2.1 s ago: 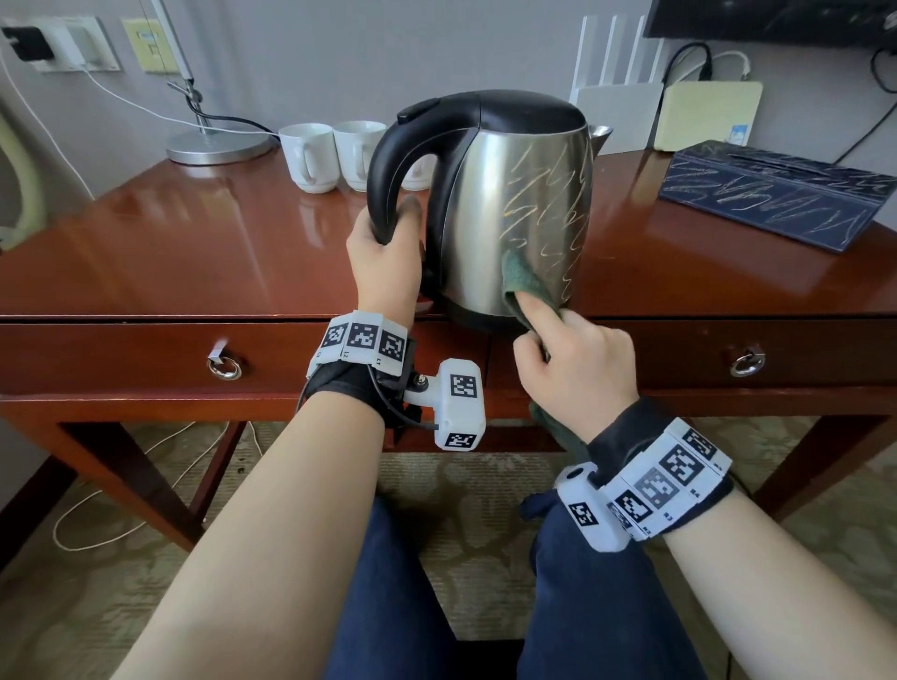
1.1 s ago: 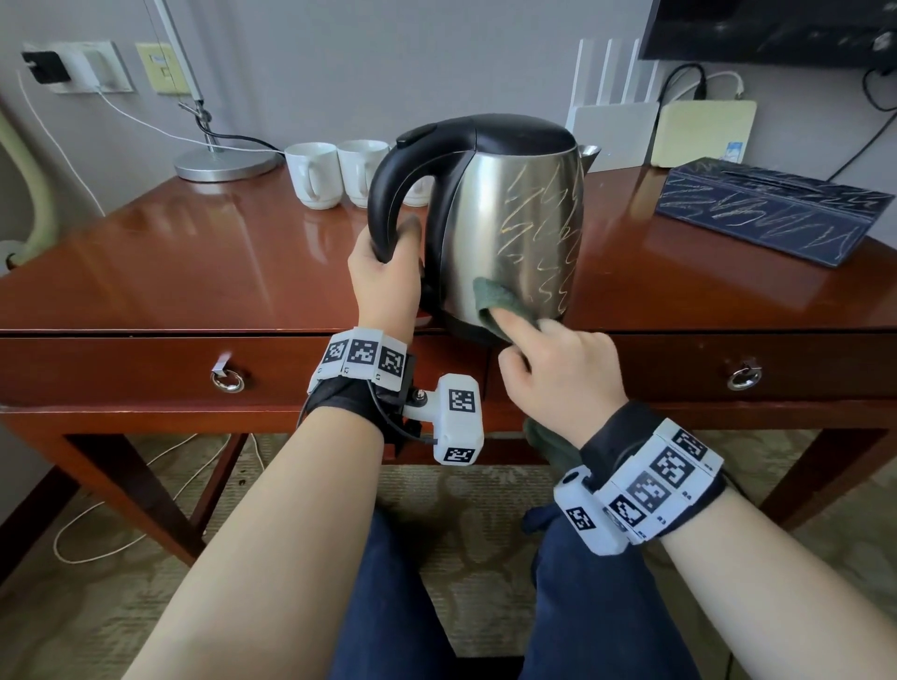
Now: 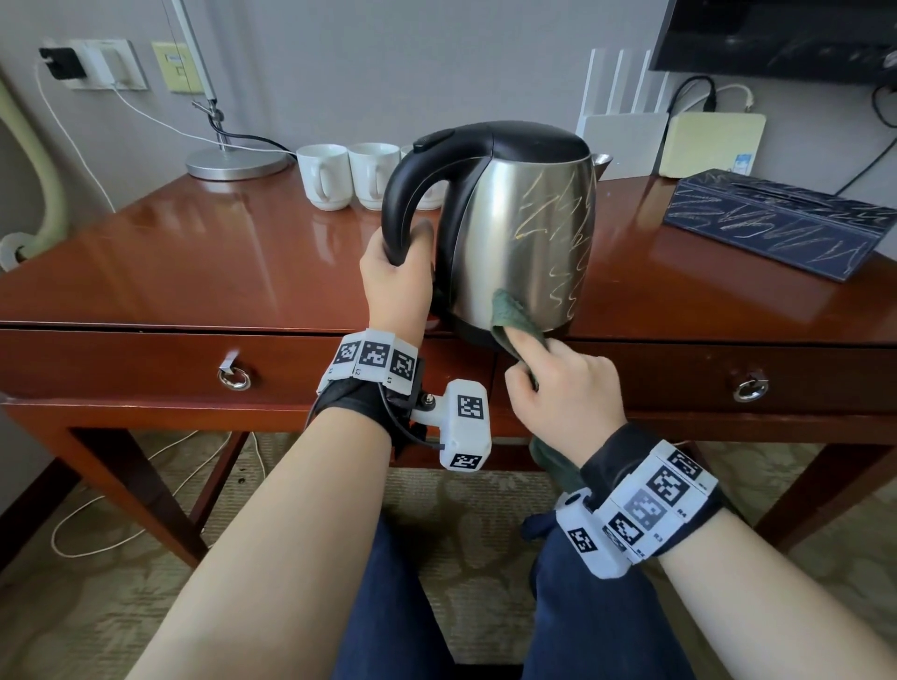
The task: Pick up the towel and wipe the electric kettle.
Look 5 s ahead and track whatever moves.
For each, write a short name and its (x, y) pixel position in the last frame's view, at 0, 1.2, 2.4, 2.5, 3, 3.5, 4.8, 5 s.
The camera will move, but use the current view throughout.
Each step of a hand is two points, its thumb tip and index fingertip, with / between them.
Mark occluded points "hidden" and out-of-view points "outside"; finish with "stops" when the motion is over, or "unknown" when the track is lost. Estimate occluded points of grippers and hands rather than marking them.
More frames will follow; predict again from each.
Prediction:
dark green towel: (514, 320) (532, 272) (548, 260) (541, 285) (508, 338) (513, 342) (555, 433) (542, 432)
right hand: (524, 360)/(497, 330) (533, 320)/(507, 281) (545, 277)/(545, 208) (536, 305)/(529, 250) (516, 375)/(492, 344) (521, 377)/(499, 342) (550, 355)/(540, 324) (535, 350)/(527, 319)

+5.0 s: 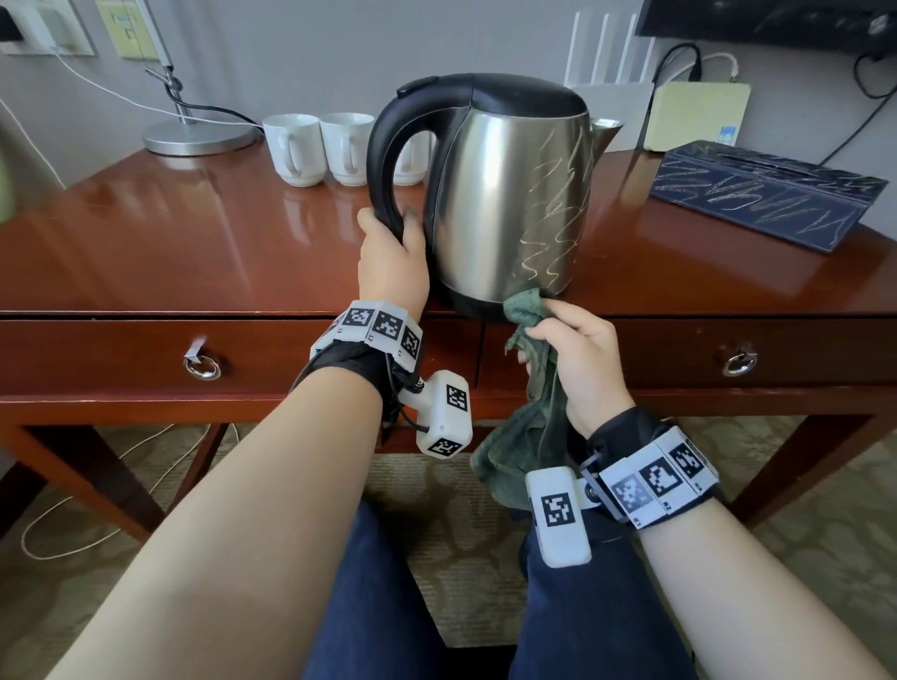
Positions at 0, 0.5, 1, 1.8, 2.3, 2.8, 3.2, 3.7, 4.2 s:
dark green towel: (533, 414) (545, 405) (496, 293) (518, 290) (499, 309) (504, 305) (536, 301) (536, 293) (511, 293)
right hand: (524, 329)/(515, 296) (538, 332)/(527, 298) (500, 333)/(486, 299) (516, 338)/(512, 297) (492, 359)/(489, 310) (498, 362)/(496, 302) (531, 327)/(548, 258) (532, 322)/(549, 250) (514, 319)/(510, 246)

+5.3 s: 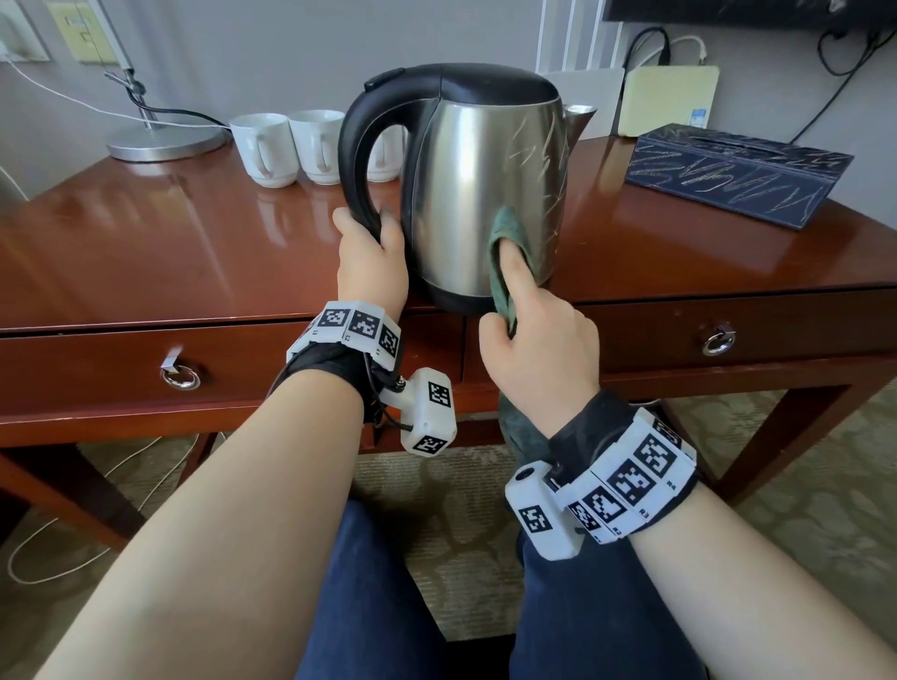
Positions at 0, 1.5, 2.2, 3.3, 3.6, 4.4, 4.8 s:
dark green towel: (502, 287) (507, 231) (505, 278) (496, 325) (529, 332) (541, 324) (498, 305)
left hand: (379, 206)/(370, 222) (380, 206)/(371, 221) (380, 207)/(371, 222) (393, 172)/(387, 201) (395, 176)/(391, 201) (391, 183)/(387, 200) (388, 187)/(386, 199)
right hand: (498, 316)/(498, 236) (510, 247)/(509, 152) (505, 309)/(499, 232) (518, 363)/(489, 332) (546, 360)/(519, 320) (556, 338)/(533, 299) (513, 342)/(488, 313)

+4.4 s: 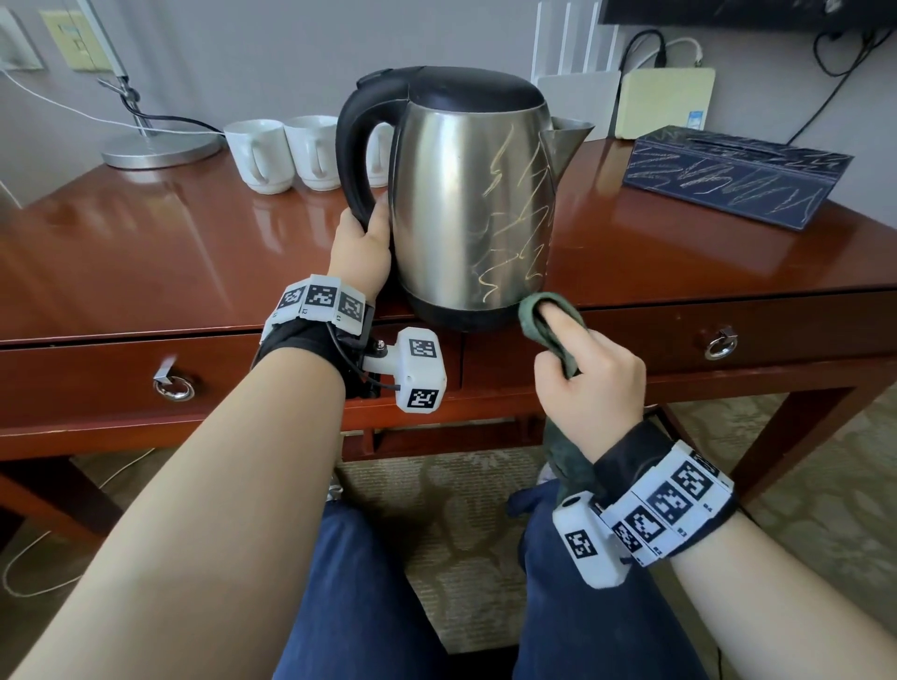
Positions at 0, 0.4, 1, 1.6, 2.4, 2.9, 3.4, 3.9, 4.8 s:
dark green towel: (541, 331) (496, 312) (496, 330) (498, 327) (480, 302) (508, 335) (511, 298) (487, 305) (522, 355)
right hand: (556, 346)/(532, 305) (512, 350)/(487, 320) (508, 368)/(487, 337) (504, 377)/(485, 338) (500, 350)/(472, 309) (507, 359)/(501, 299) (515, 311)/(496, 244) (497, 324)/(467, 268) (518, 277)/(504, 194)

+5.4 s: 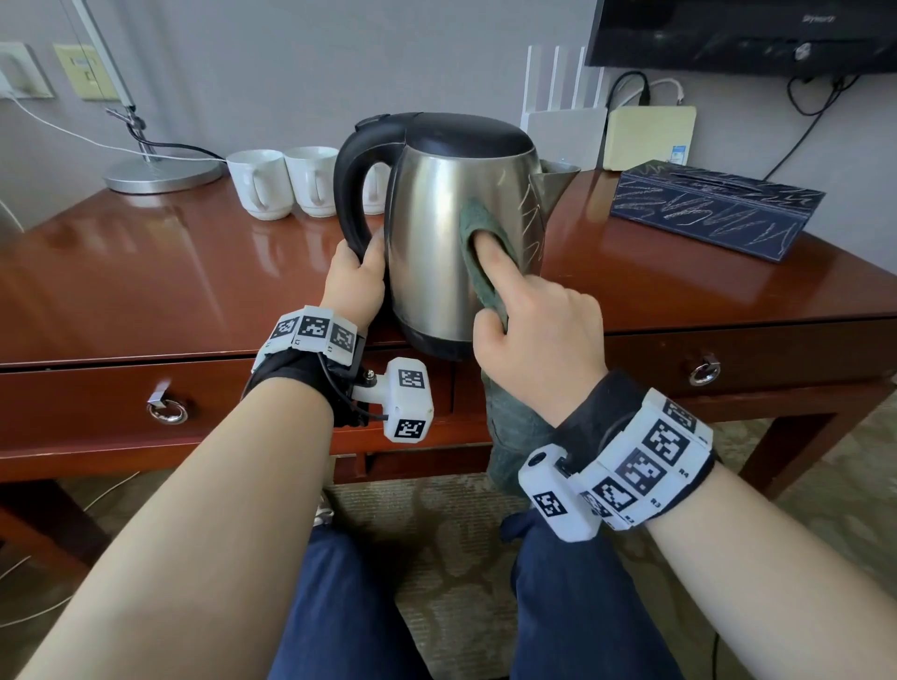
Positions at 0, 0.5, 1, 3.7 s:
stainless steel electric kettle: (462, 234) (463, 235) (464, 232) (449, 220)
dark green towel: (505, 398) (508, 372) (492, 374) (497, 381)
left hand: (383, 222)/(381, 235) (383, 227)/(384, 237) (366, 231)/(352, 235) (372, 192)/(401, 223)
right hand: (497, 312)/(470, 240) (510, 302)/(511, 217) (491, 383)/(470, 330) (499, 372)/(470, 343)

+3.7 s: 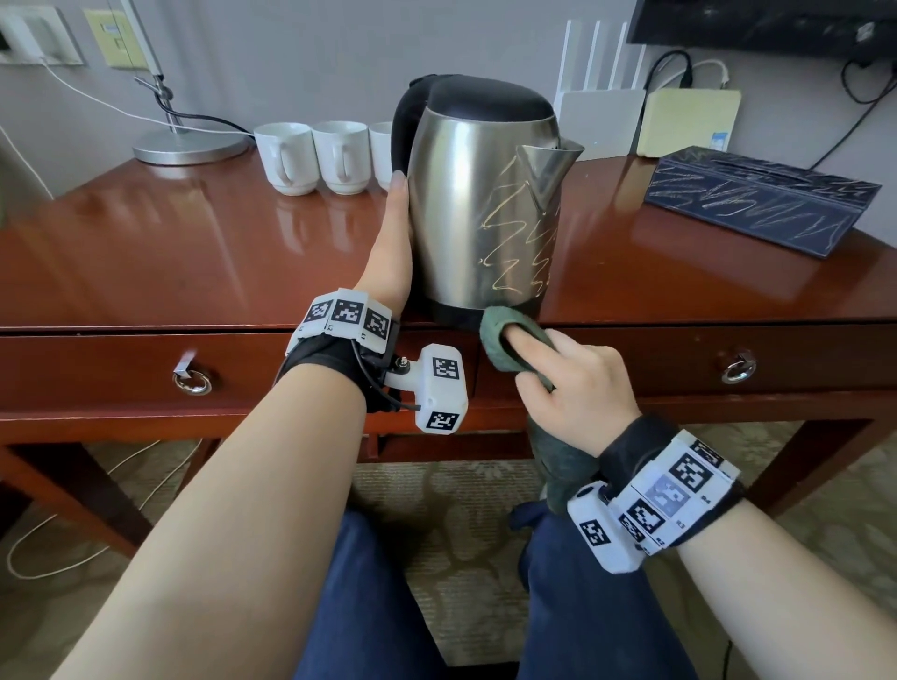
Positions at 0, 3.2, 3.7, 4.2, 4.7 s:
dark green towel: (526, 367) (505, 391) (502, 382) (504, 386) (513, 398)
right hand: (529, 358)/(499, 327) (508, 311)/(490, 251) (511, 297)/(489, 223) (511, 301)/(488, 237) (506, 326)/(484, 263)

